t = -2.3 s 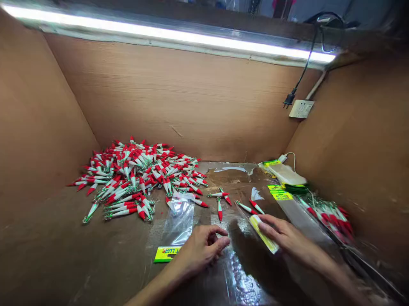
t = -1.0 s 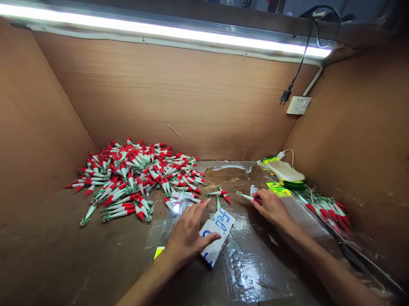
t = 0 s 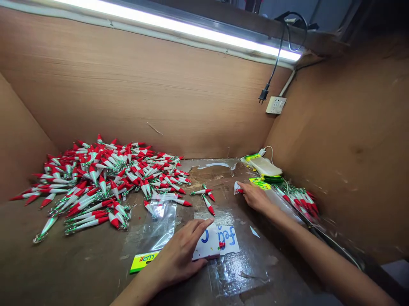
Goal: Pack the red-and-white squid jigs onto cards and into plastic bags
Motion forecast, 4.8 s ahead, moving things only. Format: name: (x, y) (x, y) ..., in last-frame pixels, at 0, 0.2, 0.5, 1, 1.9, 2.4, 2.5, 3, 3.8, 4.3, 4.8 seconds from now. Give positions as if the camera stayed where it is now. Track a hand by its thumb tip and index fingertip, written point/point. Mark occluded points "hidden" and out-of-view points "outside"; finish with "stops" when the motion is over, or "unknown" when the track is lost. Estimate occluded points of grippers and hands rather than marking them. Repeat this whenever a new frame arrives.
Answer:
white cardboard sleeve with blue lettering: (214, 238) (211, 236) (213, 234) (215, 231) (187, 240) stops
red-and-white squid jig: (240, 190) (239, 192) (232, 206) (231, 201) (196, 214) stops
left hand: (205, 260)/(215, 220) (202, 258)/(213, 219) (204, 256)/(213, 217) (203, 257)/(211, 216) (200, 218)/(206, 208) (199, 220)/(205, 210) (199, 221)/(205, 211) (200, 220)/(206, 211) (201, 225)/(206, 210) (199, 222)/(206, 211) (199, 219)/(206, 213)
right hand: (247, 192)/(238, 183) (241, 196)/(234, 184) (238, 198)/(231, 199) (240, 195)/(237, 196) (206, 211)/(202, 212) (199, 223)/(199, 220) (200, 223)/(199, 220) (201, 224)/(199, 221) (202, 223)/(200, 220) (201, 225)/(199, 220) (203, 218)/(201, 215)

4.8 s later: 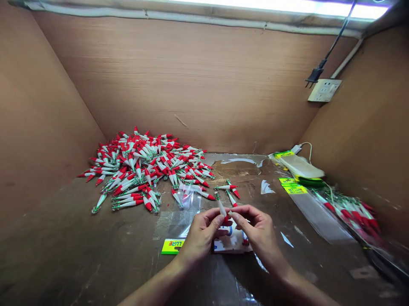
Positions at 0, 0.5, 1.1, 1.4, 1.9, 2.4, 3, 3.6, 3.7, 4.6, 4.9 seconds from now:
red-and-white squid jig: (223, 212) (227, 214) (227, 214) (227, 217) (228, 217) (228, 217) (227, 217) (228, 218) (228, 218) (227, 215) (225, 215)
left hand: (228, 215)/(233, 209) (230, 219)/(238, 218) (230, 220)/(238, 217) (229, 221)/(239, 221) (231, 222)/(238, 217) (231, 223)/(238, 217) (230, 222)/(238, 216) (229, 221)/(238, 223) (228, 221)/(237, 222) stops
right hand: (232, 215)/(229, 211) (230, 217)/(225, 211) (231, 217)/(226, 213) (231, 218)/(227, 214) (230, 218)/(227, 216) (231, 218)/(227, 218) (230, 219)/(227, 217) (231, 218)/(226, 209) (231, 220)/(225, 210) (228, 224)/(224, 213) (228, 226)/(223, 214)

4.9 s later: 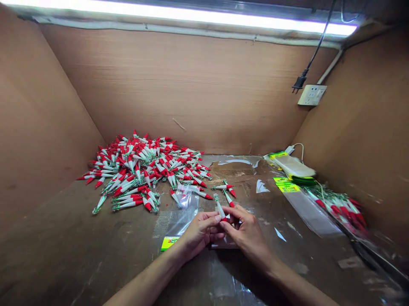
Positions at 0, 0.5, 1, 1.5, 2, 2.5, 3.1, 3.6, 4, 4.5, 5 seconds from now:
white cardboard sleeve with blue lettering: (224, 242) (224, 242) (224, 242) (224, 242) (224, 242) (235, 230) (236, 231) (236, 225) (231, 224) (228, 221) (228, 224)
red-and-white squid jig: hidden hidden hidden hidden (244, 235) (244, 235) (242, 234) (241, 235) (239, 229) (237, 223) (240, 233)
red-and-white squid jig: (221, 212) (222, 210) (220, 213) (221, 211) (303, 182) (339, 205) hidden hidden hidden hidden hidden
red-and-white squid jig: (222, 187) (222, 187) (222, 187) (222, 187) (222, 187) (222, 187) (223, 185) (228, 175) (241, 219) (239, 215) hidden
left hand: (222, 218)/(229, 218) (223, 217)/(231, 215) (225, 223)/(230, 214) (224, 216)/(231, 216) (226, 216)/(227, 204) (226, 241)/(229, 207) (226, 248)/(232, 210) (225, 242)/(226, 202) (222, 239)/(220, 201) (217, 234)/(218, 196) (221, 239)/(223, 201)
right hand: (223, 221)/(218, 211) (223, 220)/(219, 210) (222, 223)/(217, 211) (222, 220)/(218, 212) (301, 185)/(298, 180) (343, 193)/(337, 188) (229, 186)/(229, 183) (235, 179)/(232, 178) (249, 222)/(246, 222) (247, 217)/(245, 216) (239, 228)/(236, 230)

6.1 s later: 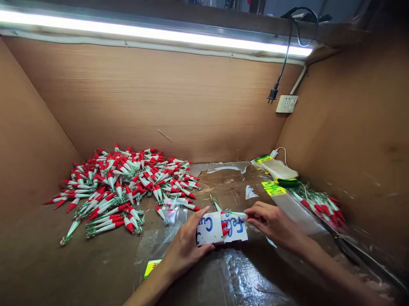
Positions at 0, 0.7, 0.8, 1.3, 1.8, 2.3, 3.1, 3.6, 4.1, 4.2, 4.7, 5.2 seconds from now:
white cardboard sleeve with blue lettering: (220, 229) (216, 231) (220, 233) (223, 237) (222, 236) (222, 242) (222, 240) (225, 236) (223, 240) stops
red-and-white squid jig: (225, 233) (225, 240) (227, 243) (229, 248) (230, 248) (229, 254) (229, 251) (232, 246) (231, 251) stops
red-and-white squid jig: (224, 225) (225, 234) (226, 236) (228, 242) (229, 242) (227, 248) (227, 246) (232, 240) (233, 245) (233, 247) (232, 246) (232, 242)
red-and-white squid jig: (243, 217) (226, 227) (226, 228) (228, 235) (228, 235) (227, 240) (227, 238) (231, 233) (231, 238) stops
red-and-white squid jig: (218, 207) (218, 207) (218, 207) (222, 203) (230, 225) (229, 227) (227, 231) (229, 228) (229, 232) stops
red-and-white squid jig: (192, 207) (192, 207) (192, 207) (192, 207) (192, 207) (192, 207) (237, 222) (232, 221) (229, 225) stops
left hand: (212, 245)/(210, 209) (211, 246)/(209, 210) (212, 250)/(211, 212) (211, 256)/(214, 216) (212, 254)/(213, 216) (213, 261)/(217, 224) (213, 259)/(214, 221) (215, 254)/(215, 219) (213, 257)/(218, 228) stops
right hand: (251, 219)/(245, 216) (229, 228)/(225, 230) (231, 217)/(226, 219) (226, 206)/(228, 207) (231, 228)/(228, 226) (210, 205)/(207, 205) (246, 220)/(246, 220) (237, 222)/(234, 222) (230, 228)/(228, 226) (233, 229)/(229, 225) stops

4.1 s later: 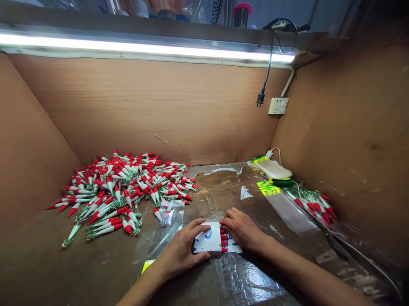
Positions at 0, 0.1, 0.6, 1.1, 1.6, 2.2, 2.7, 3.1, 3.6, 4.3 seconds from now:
white cardboard sleeve with blue lettering: (216, 239) (216, 239) (215, 240) (216, 237) (214, 238) (225, 235) (230, 230) (228, 222) (232, 243) (222, 249)
clear plastic bag with yellow header: (164, 236) (164, 236) (164, 236) (164, 236) (167, 243) (178, 233) (178, 231) (172, 230) (187, 245) (187, 242)
left hand: (206, 255)/(211, 228) (206, 257)/(211, 228) (205, 256)/(211, 227) (207, 254)/(213, 228) (172, 211)/(165, 217) (176, 219)/(173, 225) (173, 221)/(178, 219) (164, 221)/(169, 210) (202, 266)/(204, 256) (212, 270)/(208, 246)
right hand: (224, 227)/(222, 226) (226, 228)/(223, 225) (227, 228)/(225, 224) (225, 226)/(226, 226) (223, 242)/(215, 216) (225, 238)/(212, 221) (235, 246)/(231, 217) (238, 238)/(228, 207) (246, 261)/(228, 227) (241, 265)/(220, 225)

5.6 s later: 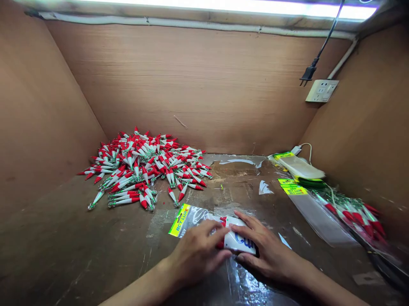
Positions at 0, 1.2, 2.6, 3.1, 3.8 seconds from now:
white cardboard sleeve with blue lettering: (235, 237) (172, 228) (256, 195) stops
clear plastic bag with yellow header: (200, 224) (168, 269) (215, 258) (222, 261) (220, 244)
left hand: (226, 252)/(230, 229) (163, 261)/(202, 209) (204, 211)/(218, 192) (208, 201)/(220, 201) (232, 238)/(230, 231)
right hand: (243, 259)/(232, 228) (200, 203)/(197, 161) (226, 221)/(217, 215) (230, 217)/(229, 221) (238, 207)/(234, 208)

